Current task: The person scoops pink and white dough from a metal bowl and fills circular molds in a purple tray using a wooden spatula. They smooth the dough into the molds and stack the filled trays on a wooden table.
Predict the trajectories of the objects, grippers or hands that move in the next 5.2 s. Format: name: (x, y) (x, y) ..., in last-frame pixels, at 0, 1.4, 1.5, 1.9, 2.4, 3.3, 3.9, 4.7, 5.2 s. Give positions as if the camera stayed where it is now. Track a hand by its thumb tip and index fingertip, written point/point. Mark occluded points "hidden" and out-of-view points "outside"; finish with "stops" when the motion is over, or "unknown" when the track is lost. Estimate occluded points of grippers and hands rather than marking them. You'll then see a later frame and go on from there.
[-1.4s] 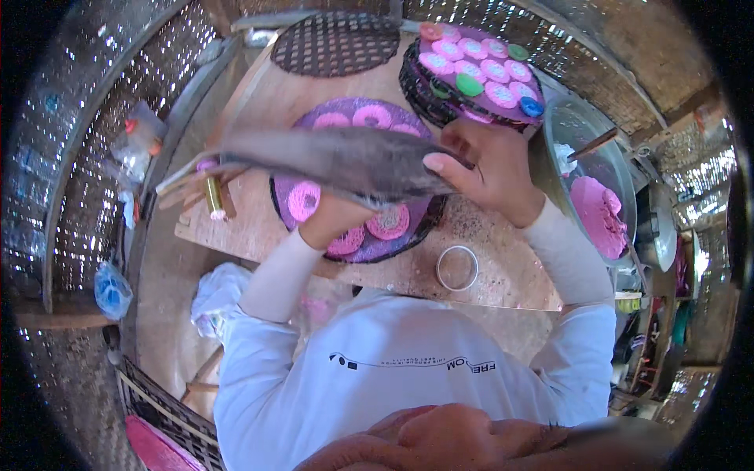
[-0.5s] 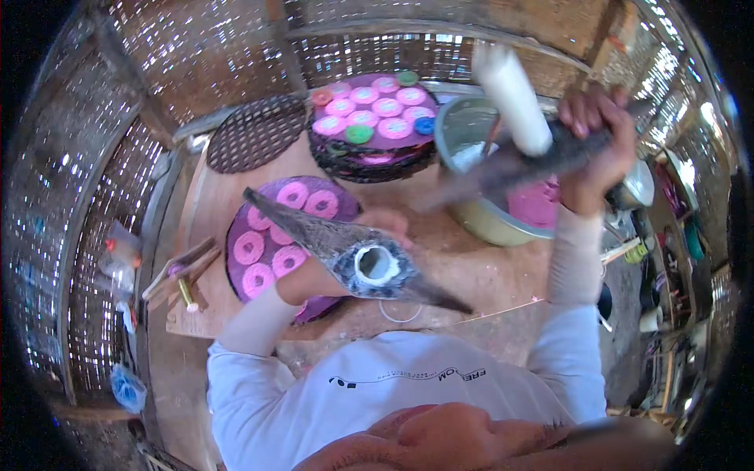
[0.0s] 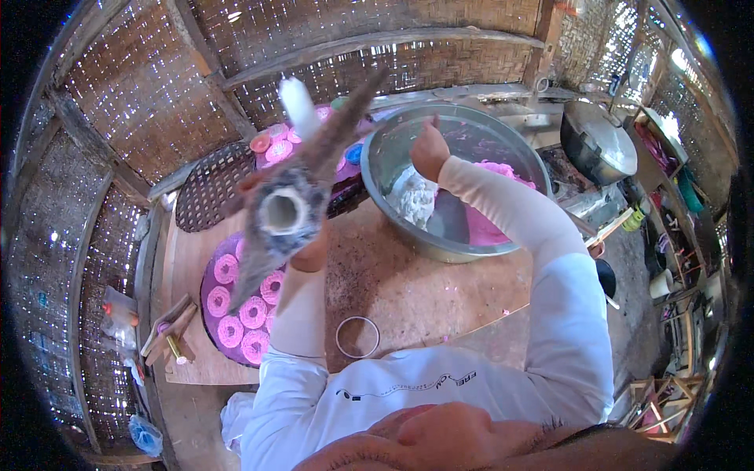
wooden dough press barrel with red nozzle: (284, 212) (327, 175) (306, 172) (278, 174) (286, 190) (174, 280) (215, 304) (225, 325) (221, 341)
wooden press handle with white plunger: (324, 144) (302, 139) (270, 142) (258, 136) (262, 158) (261, 281) (270, 264) (210, 299) (215, 314)
wooden spatula for white dough: (432, 130) (382, 186) (391, 194) (280, 145) (346, 175) (407, 189) (451, 192) (451, 192) hidden
left hand: (333, 178)/(308, 161) (339, 173)/(327, 148) (319, 171)/(304, 148) (286, 180)/(269, 158) (275, 179)/(256, 161) (192, 282)/(185, 252) (234, 304)/(215, 287) (243, 337)/(231, 314) (157, 324)/(159, 300)
right hand: (413, 175)/(419, 169) (430, 212)/(408, 181) (448, 222)/(428, 191) (354, 217)/(333, 172) (398, 210)/(387, 186) (385, 188)/(385, 192) (260, 275)/(260, 252) (229, 330)/(230, 309) (244, 297)/(266, 324)

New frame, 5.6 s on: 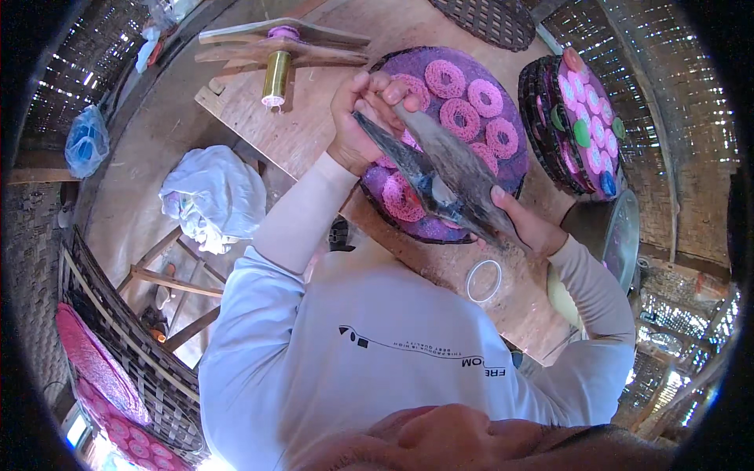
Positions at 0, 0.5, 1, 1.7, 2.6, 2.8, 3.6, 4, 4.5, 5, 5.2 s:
wooden dough press barrel with red nozzle: (429, 188) (419, 166) (408, 130) (438, 120) (480, 134) (511, 152) (500, 127) (482, 112) (479, 81) (461, 70) (463, 70)
wooden press handle with white plunger: (459, 171) (449, 148) (434, 111) (466, 103) (502, 118) (532, 141) (518, 118) (495, 96) (491, 66) (472, 55) (474, 54)
left hand: (354, 72)/(372, 91) (341, 56)/(361, 76) (322, 24)/(337, 39) outside/(377, 15) (444, 12)/(452, 32) (487, 38)/(495, 58) (470, 14)/(481, 33) (436, 9)/(447, 25) outside outside outside
right hand: (494, 184)/(467, 210) (490, 174)/(466, 186) (469, 125)/(447, 148) (503, 120)/(472, 135) (531, 149)/(504, 159) (556, 163)/(526, 171) (542, 137)/(521, 169) (522, 112)/(508, 150) (520, 84)/(504, 118) (499, 66)/(491, 103) (499, 65)/(497, 101)

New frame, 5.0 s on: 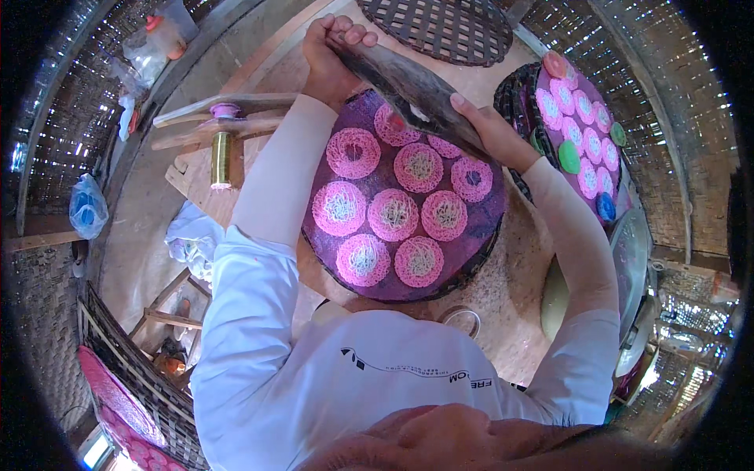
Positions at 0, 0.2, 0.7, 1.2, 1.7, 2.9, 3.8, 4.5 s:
wooden dough press barrel with red nozzle: (409, 112) (413, 111) (373, 140) (364, 139) (469, 148) (499, 149) (490, 308) (562, 339)
wooden press handle with white plunger: (419, 91) (423, 89) (381, 117) (372, 118) (488, 131) (514, 143) (555, 353) (654, 350)
left hand: (330, 15)/(336, 33) (329, 20)/(335, 37) (275, 41)/(288, 55) (266, 56)/(281, 67) (410, 12)/(413, 35) (456, 26)/(495, 47) (506, 304)/(519, 287) (563, 355)/(590, 334)
right hand: (455, 97)/(458, 138) (455, 95)/(464, 133) (422, 115)/(426, 159) (412, 124)/(425, 154) (521, 144)/(501, 183) (536, 168)/(525, 199) (622, 293)/(637, 275) (675, 375)/(676, 370)

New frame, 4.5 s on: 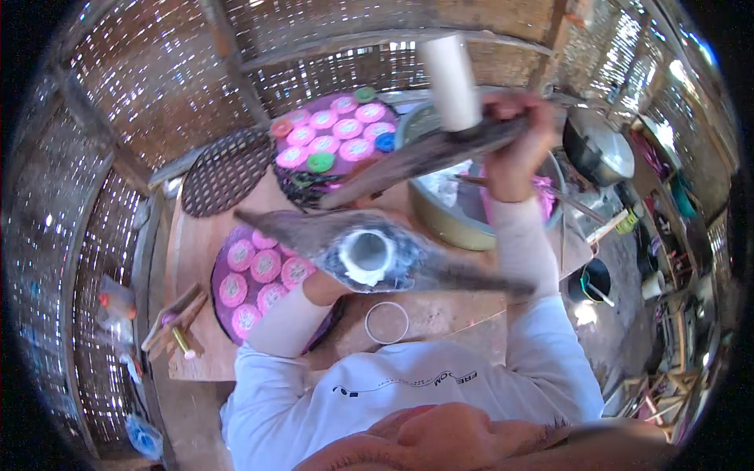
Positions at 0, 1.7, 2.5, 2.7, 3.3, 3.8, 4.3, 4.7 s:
wooden dough press barrel with red nozzle: (368, 252) (311, 218) (392, 187) (380, 173) (358, 181) (326, 165) (261, 167) (238, 227)
wooden press handle with white plunger: (465, 139) (315, 153) (362, 142) (345, 134) (323, 140) (303, 128) (288, 136) (343, 225)
wooden spatula for white dough: (471, 179) (466, 184) (486, 159) (448, 170) (426, 177) (419, 160) (460, 163) (472, 182)
left hand: (398, 256)/(396, 221) (311, 181)/(299, 167) (387, 162)/(370, 150) (389, 176)/(377, 151) (358, 171)/(350, 143) (340, 156)/(310, 143) (280, 162)/(267, 151) (268, 216)/(252, 193)
right hand: (530, 99)/(519, 99) (465, 204)/(469, 206) (508, 177)/(490, 163) (473, 201)/(446, 172) (460, 197)/(436, 172) (442, 189)/(436, 167) (488, 183)/(480, 176) (456, 179)/(458, 177)

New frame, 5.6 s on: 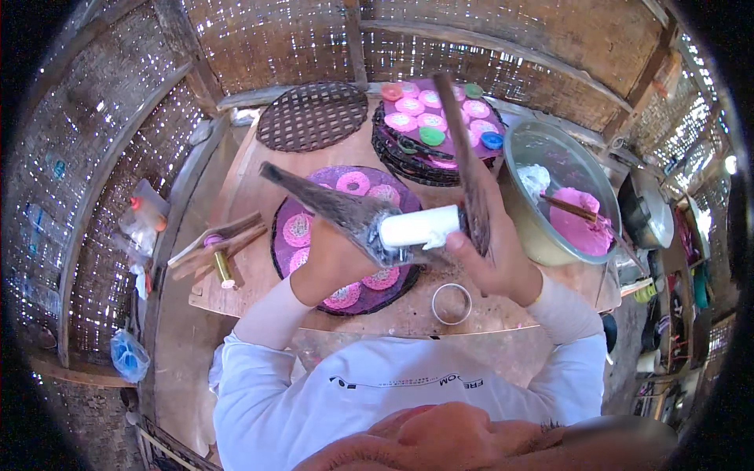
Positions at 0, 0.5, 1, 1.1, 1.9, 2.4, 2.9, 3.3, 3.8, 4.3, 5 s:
wooden dough press barrel with red nozzle: (371, 230) (365, 203) (353, 155) (355, 161) (354, 173) (402, 168) (491, 249) (482, 244) stops
wooden press handle with white plunger: (469, 218) (380, 174) (366, 136) (366, 143) (357, 156) (422, 161) (471, 248) (465, 248) stops
purple-lined round tray of pink dough rings: (348, 239) (348, 239) (348, 239) (348, 239) (348, 239) (348, 239) (348, 239) (348, 239) (347, 240) (388, 110) (434, 104)
left hand: (405, 251)/(396, 217) (390, 212)/(380, 191) (267, 101)/(295, 95) (276, 110)/(296, 116) (289, 130)/(294, 146) (275, 116)/(286, 133) (277, 254)/(254, 234) (288, 269)/(268, 258) (275, 253)/(272, 255) (263, 102)/(282, 99) (369, 82)/(377, 83)
right hand: (452, 239)/(473, 160) (399, 199)/(388, 177) (387, 135)/(382, 165) (384, 139)/(382, 171) (377, 156)/(399, 181) (443, 205)/(444, 181) (478, 274)/(512, 255) (428, 245)/(440, 227) (428, 236)/(435, 224) (483, 119)/(481, 125) (501, 122)/(502, 121)

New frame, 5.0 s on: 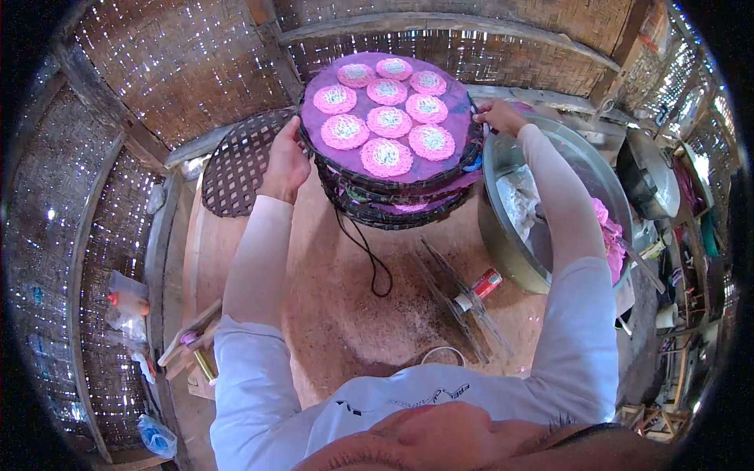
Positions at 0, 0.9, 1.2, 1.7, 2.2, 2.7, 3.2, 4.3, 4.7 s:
purple-lined round tray of pink dough rings: (388, 120) (390, 136) (401, 133) stops
dark round woven lattice tray: (250, 164) (250, 164) (254, 162) (234, 169) (215, 341) (343, 364) (351, 351) (344, 347) (344, 347)
left hand: (299, 117)/(310, 114) (299, 193)/(293, 187) (339, 322)/(332, 312) (299, 374)/(290, 364) (204, 428)/(206, 389) (313, 468)/(320, 465) outside unknown
right hand: (477, 119)/(478, 117) (387, 101)/(384, 88) (273, 194)/(277, 182) (224, 200)/(246, 174) (322, 407)/(308, 362) (407, 405)/(396, 373) (393, 382)/(374, 363) outside (281, 441)/(254, 396)

